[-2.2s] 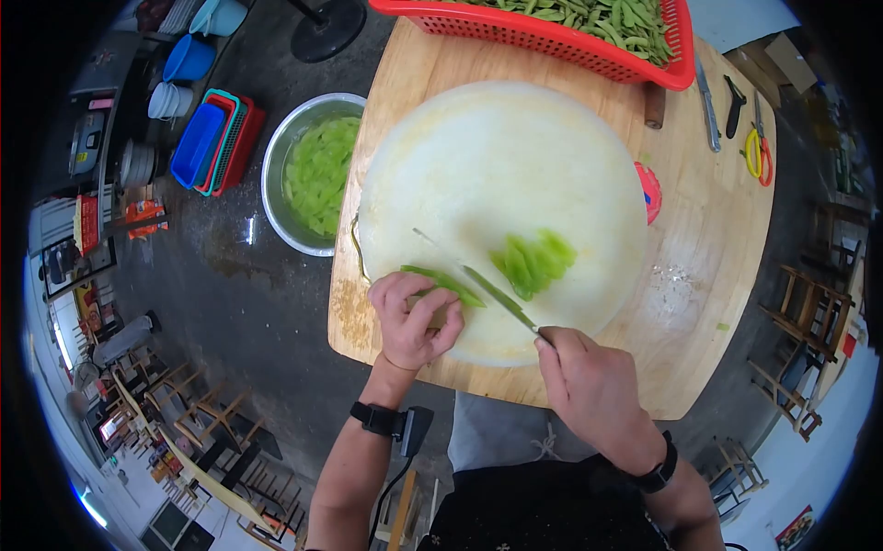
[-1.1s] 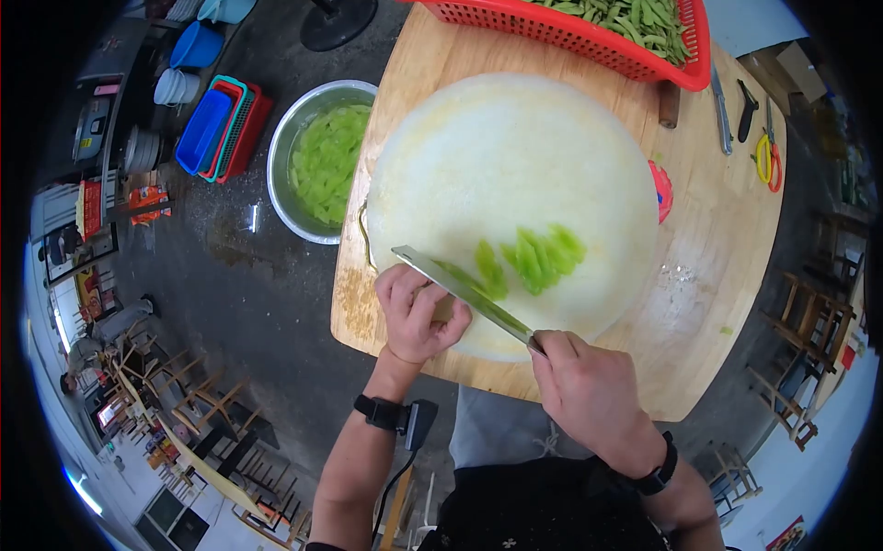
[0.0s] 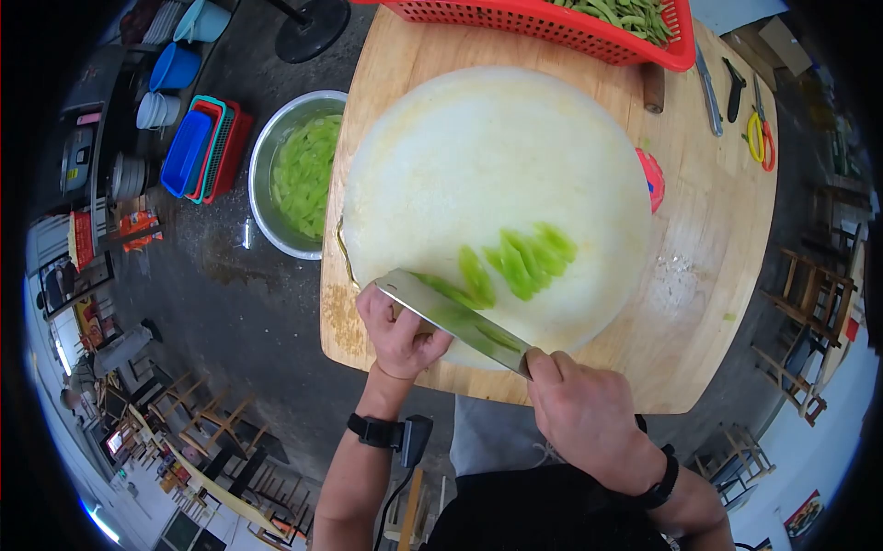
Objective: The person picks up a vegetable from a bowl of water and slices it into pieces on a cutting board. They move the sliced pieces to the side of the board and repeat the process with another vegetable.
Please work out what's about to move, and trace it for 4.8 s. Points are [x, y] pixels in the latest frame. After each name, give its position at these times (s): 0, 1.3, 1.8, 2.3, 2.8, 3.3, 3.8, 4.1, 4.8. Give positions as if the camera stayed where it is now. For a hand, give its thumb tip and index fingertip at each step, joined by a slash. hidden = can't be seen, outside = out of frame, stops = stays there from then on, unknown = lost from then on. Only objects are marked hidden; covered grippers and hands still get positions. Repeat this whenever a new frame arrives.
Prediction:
steel cleaver: [464, 325] [478, 306] [551, 277] [565, 305] [564, 305] [589, 249] [577, 271] [553, 292] [647, 354]
green vegetable stalk piece: [439, 288] [423, 298] [476, 367] [487, 413] [460, 386] [481, 369] [499, 389] [473, 435] [473, 435]
left hand: [449, 315]/[434, 297] [441, 306]/[424, 286] [459, 333]/[466, 305] [471, 344]/[471, 321] [472, 342]/[477, 337] [477, 341]/[475, 330] [474, 332]/[471, 314] [482, 280]/[536, 276] [482, 336]/[482, 308]
right hand: [539, 385]/[540, 370] [533, 353]/[536, 350] [577, 318]/[580, 334] [590, 356]/[591, 356] [590, 371]/[594, 365] [600, 302]/[601, 325] [591, 313]/[587, 330] [579, 336]/[574, 353] [639, 399]/[627, 410]

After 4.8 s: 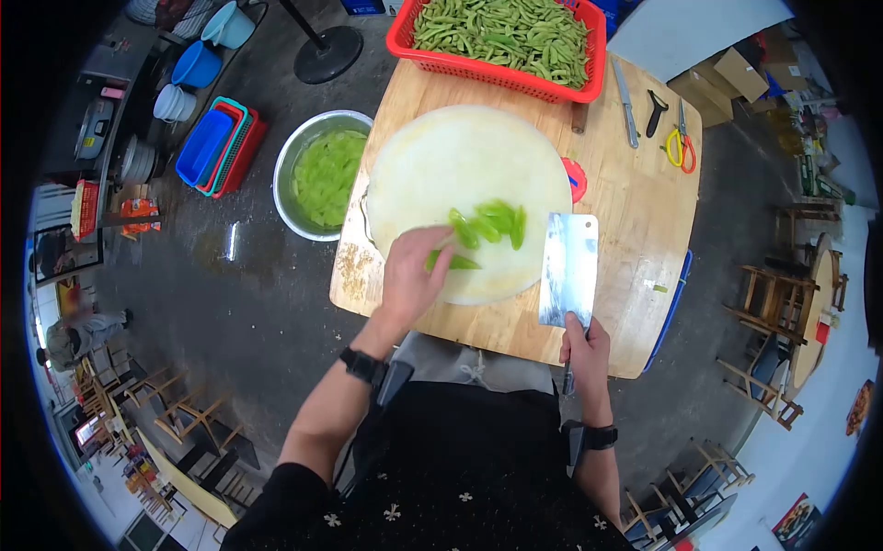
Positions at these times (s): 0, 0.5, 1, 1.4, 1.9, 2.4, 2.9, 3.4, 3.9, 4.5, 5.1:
steel cleaver: [570, 280] [501, 261] [461, 264] [461, 268] [463, 267] [466, 267] [470, 270] [468, 268] [450, 259] [508, 216] [473, 241]
green vegetable stalk piece: [454, 260] [448, 257] [457, 249] [461, 248] [464, 243] [466, 243] [468, 242] [466, 240] [461, 240] [454, 242] [453, 240]
left hand: [454, 251]/[456, 231] [448, 275]/[446, 264] [453, 274]/[450, 263] [456, 277]/[446, 266] [455, 277]/[449, 263] [449, 279]/[450, 262] [441, 278]/[448, 263] [440, 277]/[447, 264] [442, 276]/[448, 264] stops
right hand: [569, 313]/[562, 326] [528, 304]/[534, 305] [507, 292]/[515, 291] [514, 298]/[512, 285] [516, 299]/[521, 292] [519, 297]/[525, 294] [523, 303]/[523, 291] [519, 299]/[522, 292] [505, 288]/[505, 281] [530, 257]/[537, 270] [514, 272]/[517, 268]

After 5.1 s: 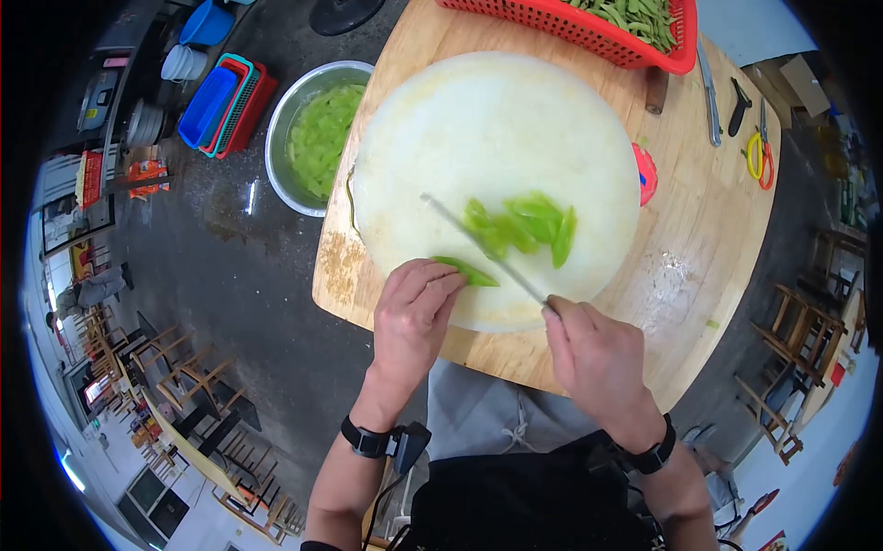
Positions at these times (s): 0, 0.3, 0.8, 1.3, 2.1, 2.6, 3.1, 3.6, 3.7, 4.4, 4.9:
steel cleaver: [497, 259] [568, 219] [477, 294] [478, 295] [456, 275] [500, 275] [482, 289] [473, 296] [473, 295] [451, 277] [513, 237]
right hand: [552, 316]/[557, 308] [597, 295]/[598, 289] [545, 344]/[554, 342] [553, 349]/[560, 345] [531, 330]/[530, 316] [550, 326]/[559, 322] [542, 338]/[551, 333] [548, 348]/[553, 345] [550, 351]/[553, 344] [525, 331]/[525, 321] [554, 304]/[561, 312]

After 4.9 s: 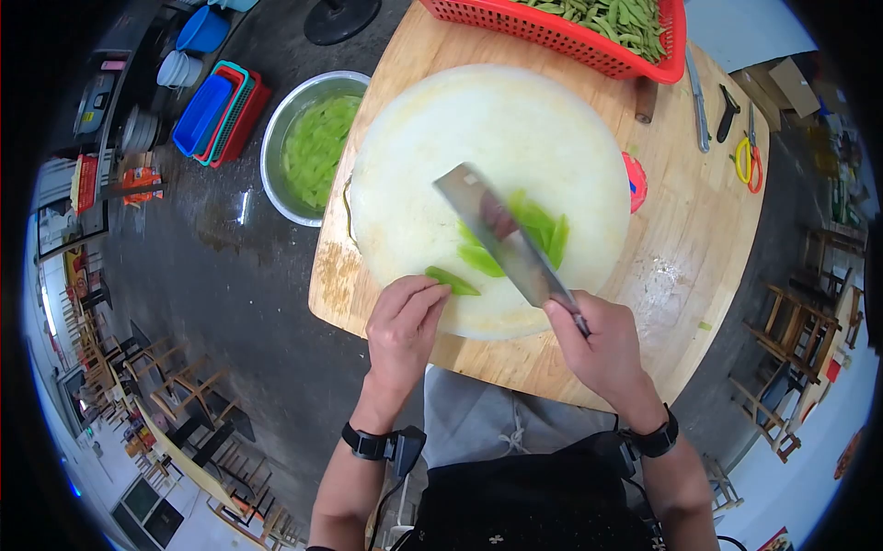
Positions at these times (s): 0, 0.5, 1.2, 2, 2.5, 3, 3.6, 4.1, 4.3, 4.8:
steel cleaver: [508, 245] [491, 283] [465, 305] [469, 310] [470, 310] [465, 306] [475, 263] [557, 242] [553, 233] [507, 238]
left hand: [440, 298]/[441, 288] [440, 297]/[440, 286] [433, 300]/[436, 288] [433, 303]/[434, 288] [432, 303]/[434, 289] [433, 301]/[433, 290] [440, 298]/[439, 291] [443, 298]/[441, 282] [450, 292]/[447, 277] [450, 285]/[441, 263]
right hand: [548, 310]/[556, 318] [541, 331]/[548, 328] [533, 353]/[536, 343] [541, 360]/[545, 355] [541, 363]/[546, 356] [535, 359]/[539, 352] [521, 312]/[536, 316] [582, 286]/[585, 306] [576, 286]/[577, 299] [529, 281]/[535, 303]

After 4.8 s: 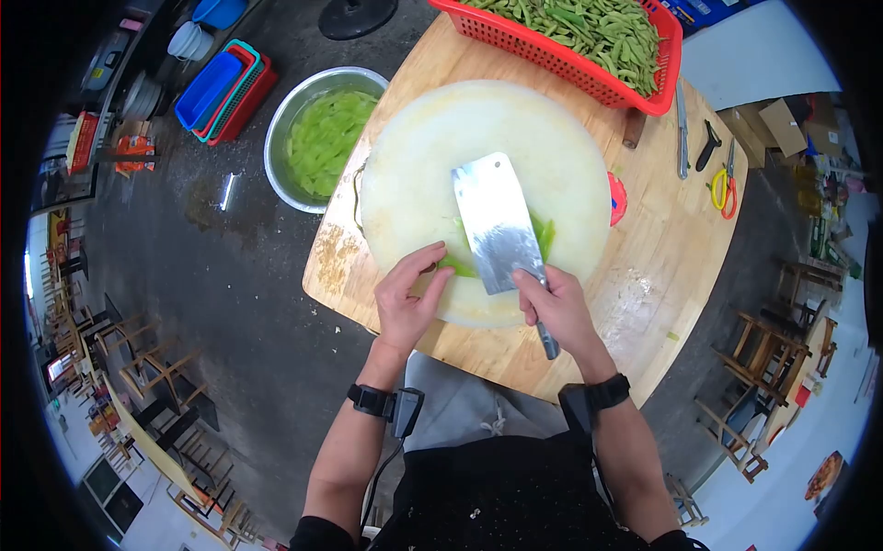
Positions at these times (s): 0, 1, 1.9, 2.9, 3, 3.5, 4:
steel cleaver: [502, 234] [551, 269] [515, 264] [609, 335] [607, 342] [539, 330] [496, 331]
green vegetable stalk piece: [455, 266] [453, 271] hidden [474, 292] [474, 292] [474, 294] [465, 295]
left hand: [446, 272]/[441, 250] [449, 276]/[448, 249] [469, 225]/[485, 252] [493, 204]/[498, 183] [476, 198]/[478, 179] [469, 304]/[473, 274] [457, 301]/[445, 287]
right hand: [518, 273]/[522, 295] [547, 305]/[541, 327] [514, 305]/[503, 312] [594, 370]/[582, 381] [594, 377]/[580, 392] [559, 378]/[562, 376] [532, 373]/[536, 365]

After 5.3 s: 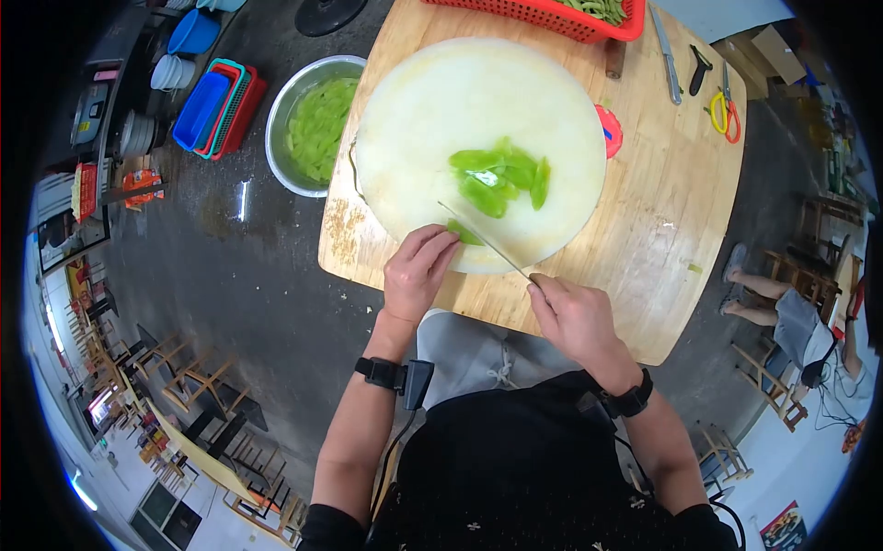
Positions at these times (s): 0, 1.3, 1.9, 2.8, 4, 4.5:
steel cleaver: [494, 248] [479, 254] [484, 256] [465, 238] [548, 191] [493, 229]
right hand: [533, 291]/[536, 284] [526, 304]/[534, 294] [533, 306]/[540, 300] [523, 287]/[525, 282] [560, 244]/[560, 257] [534, 279]/[539, 280]

